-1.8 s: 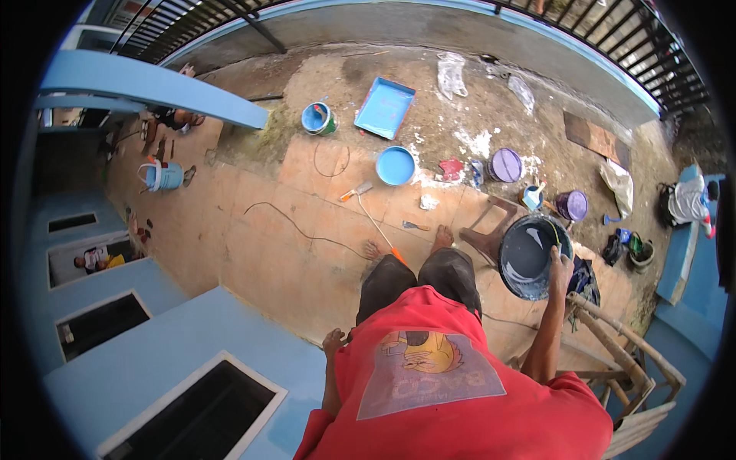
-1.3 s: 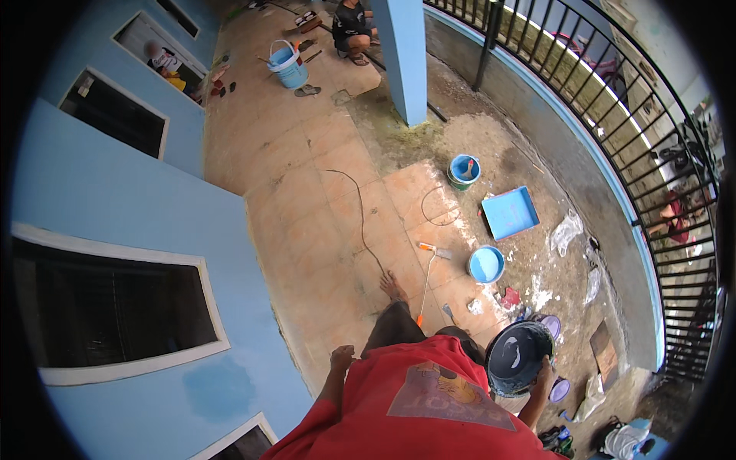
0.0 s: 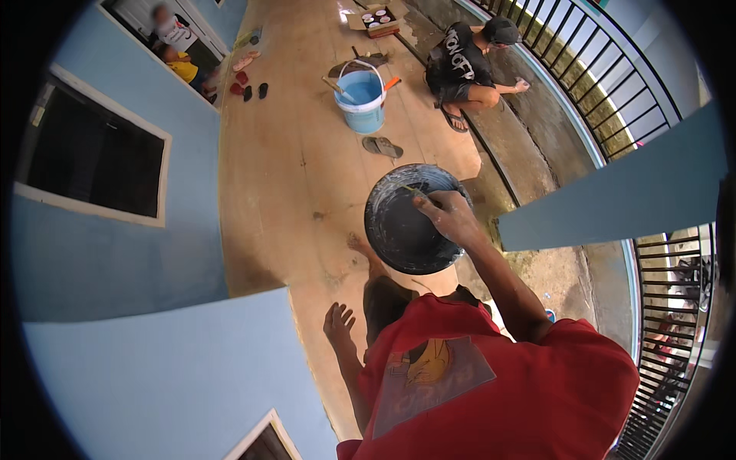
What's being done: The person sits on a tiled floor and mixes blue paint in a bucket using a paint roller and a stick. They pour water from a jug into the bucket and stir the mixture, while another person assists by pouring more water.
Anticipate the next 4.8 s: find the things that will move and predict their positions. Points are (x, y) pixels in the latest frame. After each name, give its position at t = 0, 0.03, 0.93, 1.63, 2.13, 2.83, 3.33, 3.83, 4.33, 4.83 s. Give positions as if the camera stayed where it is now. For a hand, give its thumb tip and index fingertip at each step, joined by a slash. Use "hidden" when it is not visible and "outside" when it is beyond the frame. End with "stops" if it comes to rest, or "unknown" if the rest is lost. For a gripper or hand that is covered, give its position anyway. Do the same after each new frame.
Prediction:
black bucket: (414, 221) (402, 212) (311, 95) (323, 85) (324, 84) (326, 79) (327, 83) (328, 76) stops
left hand: (339, 316)/(338, 311) (332, 295)/(333, 290) (295, 134)/(298, 137) (310, 114)/(313, 117) (312, 113)/(313, 116) (313, 107)/(315, 109) (313, 105)/(314, 105) (313, 101)/(317, 104) (314, 98)/(317, 99) (308, 114)/(311, 116)
right hand: (420, 207)/(433, 219) (402, 190)/(416, 202) (296, 83)/(304, 89) (310, 80)/(318, 86) stops

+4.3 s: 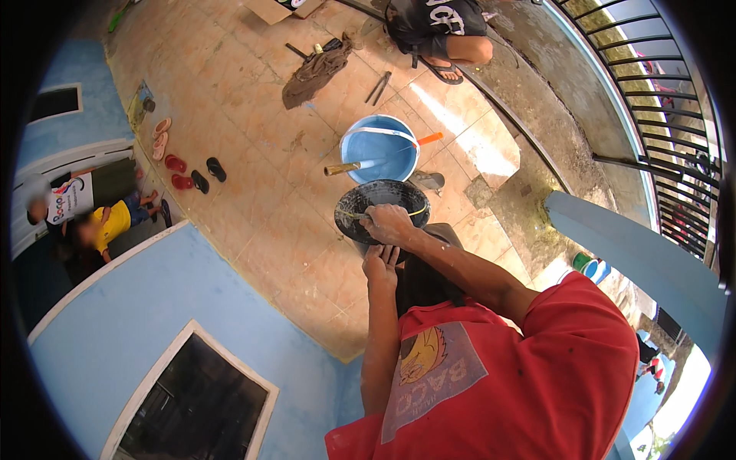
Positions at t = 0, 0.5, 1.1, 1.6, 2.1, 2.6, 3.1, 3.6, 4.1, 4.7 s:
black bucket: (382, 208) (386, 212) (457, 221) (477, 287) (451, 289) (449, 252) stops
bamboo stirring stick: (350, 167) (350, 167) (350, 167) (350, 167) (350, 167) (351, 167) (351, 191) (335, 213) (335, 235) (345, 245)
paint roller with orange handle: (423, 140) (423, 140) (423, 140) (423, 140) (423, 140) (423, 140) (423, 140) (408, 147) (392, 190) (399, 187)
left hand: (379, 246)/(379, 240) (378, 261)/(380, 259) (343, 292)/(341, 286) (304, 302)/(304, 297) (282, 219)/(282, 216) (318, 159)/(319, 149) (316, 176)/(323, 164) (301, 202)/(303, 185) (288, 226)/(293, 203) (272, 237)/(279, 213)
right hand: (363, 222)/(373, 220) (372, 230)/(382, 229) (457, 237)/(467, 242) (497, 283)/(495, 288) (481, 300)/(477, 304) (480, 266)/(477, 268) (446, 177)/(458, 176) (422, 116)/(421, 124) (408, 167)/(407, 173) (388, 174)/(397, 179)

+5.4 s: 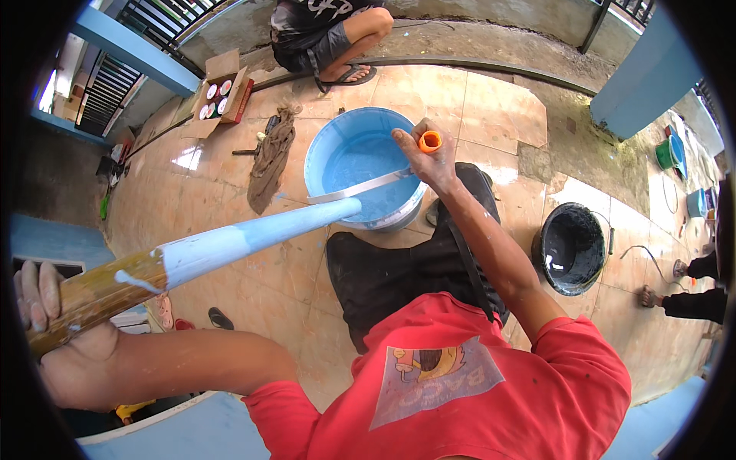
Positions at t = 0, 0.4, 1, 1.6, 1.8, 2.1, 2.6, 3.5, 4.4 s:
bamboo stirring stick: (199, 191) (191, 158) (287, 179) (296, 195) (308, 198) (315, 202) (316, 208) (302, 208) (294, 205)
paint roller with orange handle: (425, 149) (432, 170) (417, 169) (410, 153) (419, 137) (405, 143) (413, 145) (398, 149) (372, 162)
right hand: (393, 137)/(411, 147) (401, 155)/(418, 165) (398, 139)/(411, 161) (380, 137)/(396, 152) (390, 119)/(402, 139) (384, 113)/(394, 132) (393, 121)/(404, 142) (378, 126)/(390, 146) (345, 149)/(368, 163)

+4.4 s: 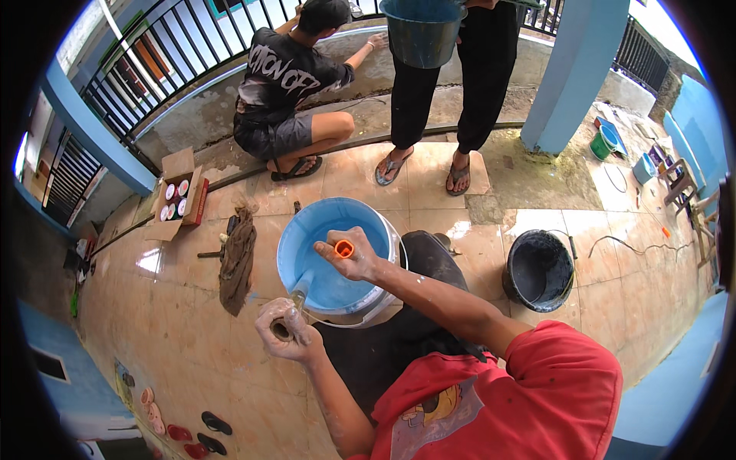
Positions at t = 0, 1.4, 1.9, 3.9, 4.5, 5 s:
bamboo stirring stick: (293, 304) (296, 309) (284, 313) (266, 323) (284, 292) (289, 299)
paint roller with orange handle: (343, 252) (386, 239) (413, 223) (459, 270) (379, 269) (397, 279)
left hand: (285, 308)/(283, 311) (281, 307)/(280, 311) (265, 316)/(264, 318) (207, 338)/(214, 333) (267, 270)/(264, 279) (252, 283)/(254, 291)
right hand: (318, 244)/(340, 254) (377, 186)/(387, 208) (474, 134)/(477, 176) (578, 324)/(551, 296) (413, 318)/(426, 293) (410, 319)/(432, 303)

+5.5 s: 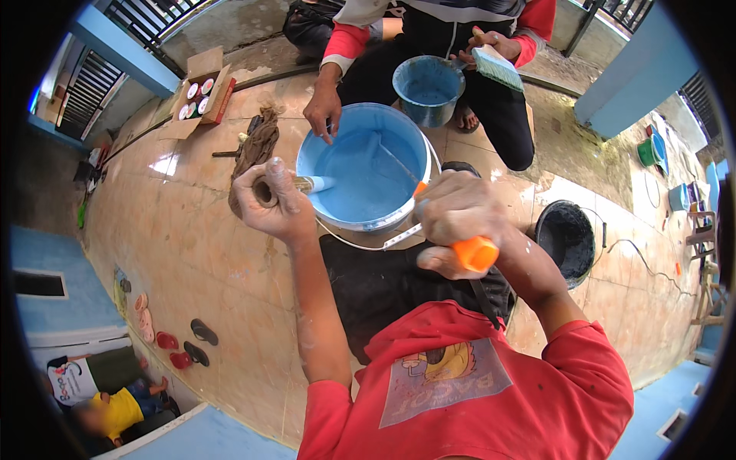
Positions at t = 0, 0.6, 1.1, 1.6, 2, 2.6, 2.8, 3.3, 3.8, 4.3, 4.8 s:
bamboo stirring stick: (299, 185) (303, 198) (290, 201) (290, 208) (304, 209) (302, 219) (313, 220) (332, 214) (340, 213) stops
paint roller with orange handle: (424, 192) (466, 189) (511, 149) (492, 182) (526, 214) (528, 236) (525, 246) (494, 224) (504, 223) (492, 210) (469, 217)
left hand: (269, 160)/(268, 169) (268, 178)/(271, 183) (235, 192)/(245, 194) (248, 192)/(253, 199) (263, 190)/(270, 196) (262, 203)/(266, 208) (284, 206)/(282, 211) (316, 201)/(313, 208) (320, 205)/(312, 209) (309, 205)/(307, 209) (322, 199)/(313, 205)
right hand: (420, 261)/(455, 242) (530, 219)/(534, 211) (628, 98)/(612, 135) (658, 296)/(630, 239) (611, 420)/(636, 335) (594, 429)/(614, 355) (597, 411)/(608, 343) (542, 346)/(548, 288) (542, 334)/(557, 291) (508, 280)/(530, 266) (448, 262)/(484, 263)

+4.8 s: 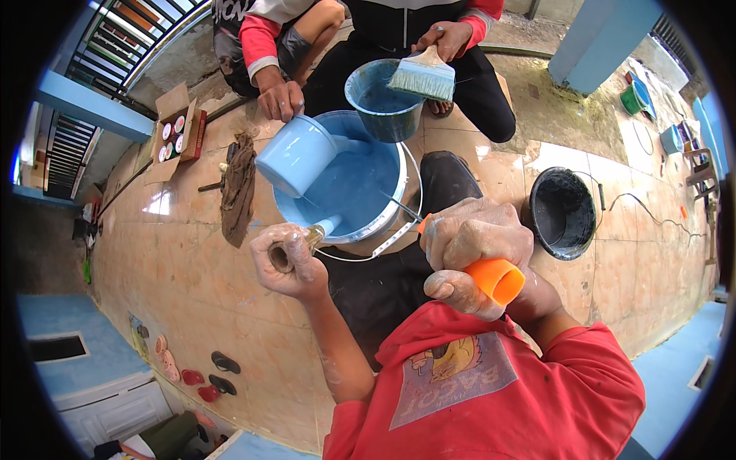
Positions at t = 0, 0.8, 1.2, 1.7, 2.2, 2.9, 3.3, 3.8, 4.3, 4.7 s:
bamboo stirring stick: (312, 238) (316, 234) (315, 239) (323, 230) (331, 238) (337, 231) (337, 226) (342, 227) (335, 226) (319, 234)
paint roller with orange handle: (434, 229) (395, 270) (364, 227) (380, 205) (398, 211) (383, 212) (382, 222) (399, 203) (372, 228) (357, 255)
left hand: (290, 231)/(286, 236) (296, 232)/(297, 236) (299, 225)/(299, 229) (305, 225)/(305, 230) (344, 221)/(334, 227) (354, 219)/(345, 230) (354, 216)/(347, 222) (361, 210)/(351, 220) (349, 210)/(341, 218) (330, 215)/(326, 227)
right hand: (416, 284)/(461, 274) (361, 282)/(393, 269) (343, 223)/(366, 226) (349, 202)/(376, 210) (365, 203)/(390, 216) (352, 204)/(380, 214) (354, 215)/(376, 222) (360, 198)/(384, 213) (346, 221)/(370, 228) (329, 253)/(355, 251)

